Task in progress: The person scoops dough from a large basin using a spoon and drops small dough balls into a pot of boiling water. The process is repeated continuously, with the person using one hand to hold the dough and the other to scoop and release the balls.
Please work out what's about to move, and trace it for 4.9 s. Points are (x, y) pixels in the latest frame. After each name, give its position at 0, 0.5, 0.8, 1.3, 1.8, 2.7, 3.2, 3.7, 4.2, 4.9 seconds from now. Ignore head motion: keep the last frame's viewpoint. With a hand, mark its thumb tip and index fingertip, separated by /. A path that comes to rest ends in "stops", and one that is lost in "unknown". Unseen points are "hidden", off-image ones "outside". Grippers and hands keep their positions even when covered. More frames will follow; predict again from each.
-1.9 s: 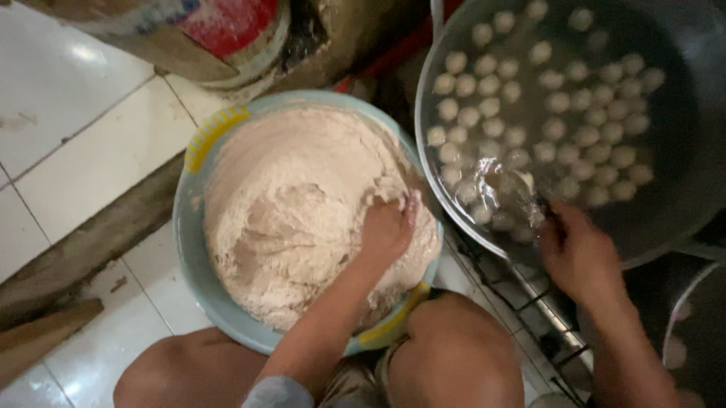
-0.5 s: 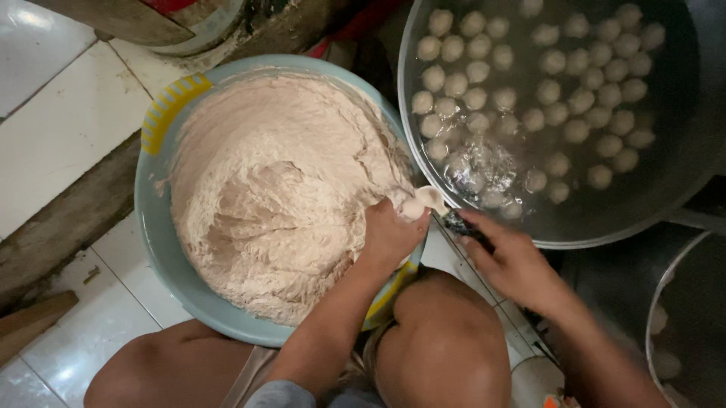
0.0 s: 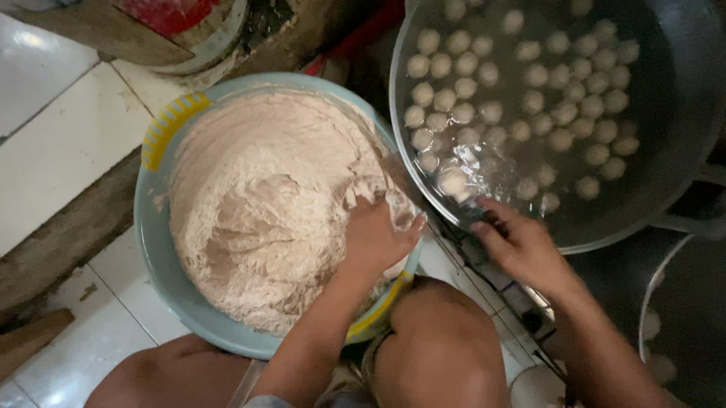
black-handled spoon: (470, 201) (496, 186) (440, 225) (492, 196) (444, 224) (313, 327) (452, 202) (500, 159) (513, 174) (431, 227)
small dough ball: hidden (404, 212) (414, 213) (474, 177) hidden hidden hidden hidden hidden hidden
left hand: (423, 220)/(388, 215) (423, 208)/(413, 216) (423, 213)/(411, 208) (428, 219)/(397, 220) (427, 216)/(413, 211) (369, 201)/(353, 211) (353, 197)/(338, 210) (297, 126)/(276, 141) (412, 200)/(393, 200) (417, 223)/(399, 204)
right hand: (484, 232)/(479, 200) (505, 216)/(511, 194) (456, 250)/(453, 226) (499, 224)/(502, 195) (458, 250)/(458, 222) outside/(341, 340) outside (509, 193)/(520, 153) (526, 200)/(532, 173) (460, 251)/(446, 229)

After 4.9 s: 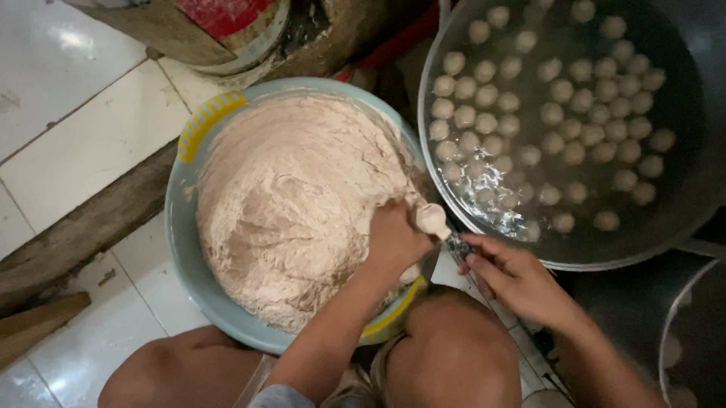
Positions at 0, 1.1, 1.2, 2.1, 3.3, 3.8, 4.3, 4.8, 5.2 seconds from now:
black-handled spoon: (447, 237) (450, 242) (452, 242) (521, 209) (494, 208) (455, 235) (493, 203) (452, 235) (454, 229)
small dough ball: hidden hidden hidden hidden hidden (429, 221) (474, 183) hidden hidden
small dough ball: hidden hidden hidden hidden hidden hidden hidden (425, 221) (437, 209)
left hand: (433, 232)/(416, 212) (437, 232)/(427, 225) (436, 231)/(425, 222) (349, 111)/(314, 114) (440, 221)/(403, 211) (439, 229)/(431, 220) (437, 222)/(404, 217) (436, 226)/(428, 218) (429, 238)/(396, 229)
right hand: (475, 262)/(462, 240) (469, 268)/(464, 242) (475, 266)/(463, 248) (531, 236)/(539, 209) (506, 238)/(505, 202) (470, 264)/(469, 232) (502, 231)/(507, 199) (468, 265)/(467, 236) (476, 256)/(465, 232)

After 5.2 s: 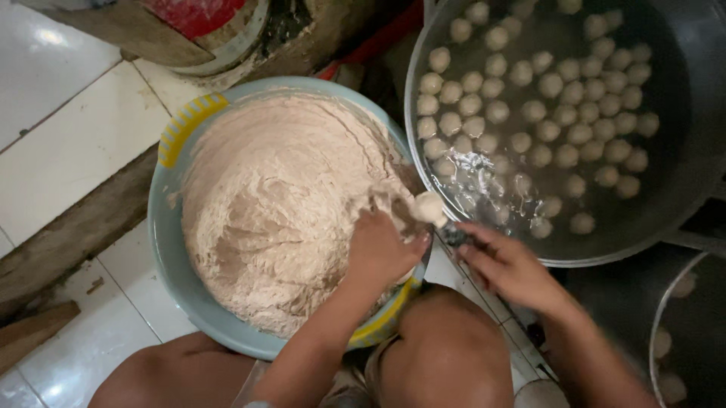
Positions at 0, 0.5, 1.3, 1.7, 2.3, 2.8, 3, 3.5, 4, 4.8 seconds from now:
black-handled spoon: (446, 227) (494, 175) (443, 236) (508, 200) (456, 232) (521, 185) (518, 189) (446, 241) (506, 207) (464, 207)
small dough ball: hidden hidden (425, 219) (485, 186) hidden hidden hidden hidden hidden hidden
small dough ball: hidden hidden hidden hidden hidden hidden (411, 215) (425, 222) hidden hidden
left hand: (420, 236)/(388, 228) (421, 222)/(390, 220) (428, 229)/(412, 220) (435, 217)/(426, 213) (430, 229)/(399, 218) (424, 220)/(399, 210) (431, 213)/(420, 214) (434, 229)/(424, 225) (436, 220)/(421, 217) (417, 243)/(385, 241)
right hand: (468, 253)/(456, 229) (502, 199)/(511, 174) (463, 261)/(455, 241) (520, 225)/(524, 199) (475, 261)/(468, 237) (526, 217)/(540, 192) (523, 220)/(532, 199) (464, 266)/(460, 239) (517, 229)/(517, 199) (481, 230)/(472, 206)

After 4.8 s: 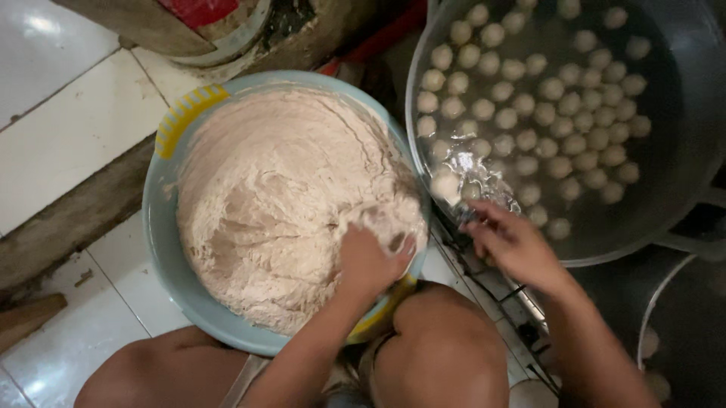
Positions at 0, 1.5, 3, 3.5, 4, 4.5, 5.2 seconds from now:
black-handled spoon: (461, 206) (456, 216) (459, 214) (416, 248) (458, 211) (508, 189) (480, 216)
left hand: (413, 241)/(381, 239) (422, 215)/(402, 211) (427, 213)/(417, 215) (391, 216)/(354, 200) (407, 225)/(386, 204) (417, 225)/(377, 207) (411, 226)/(373, 212)
right hand: (477, 230)/(468, 205) (472, 239)/(466, 215) (469, 240)/(472, 210) (442, 272)/(425, 242) (473, 235)/(471, 203) (515, 212)/(521, 188) (480, 243)/(487, 216)

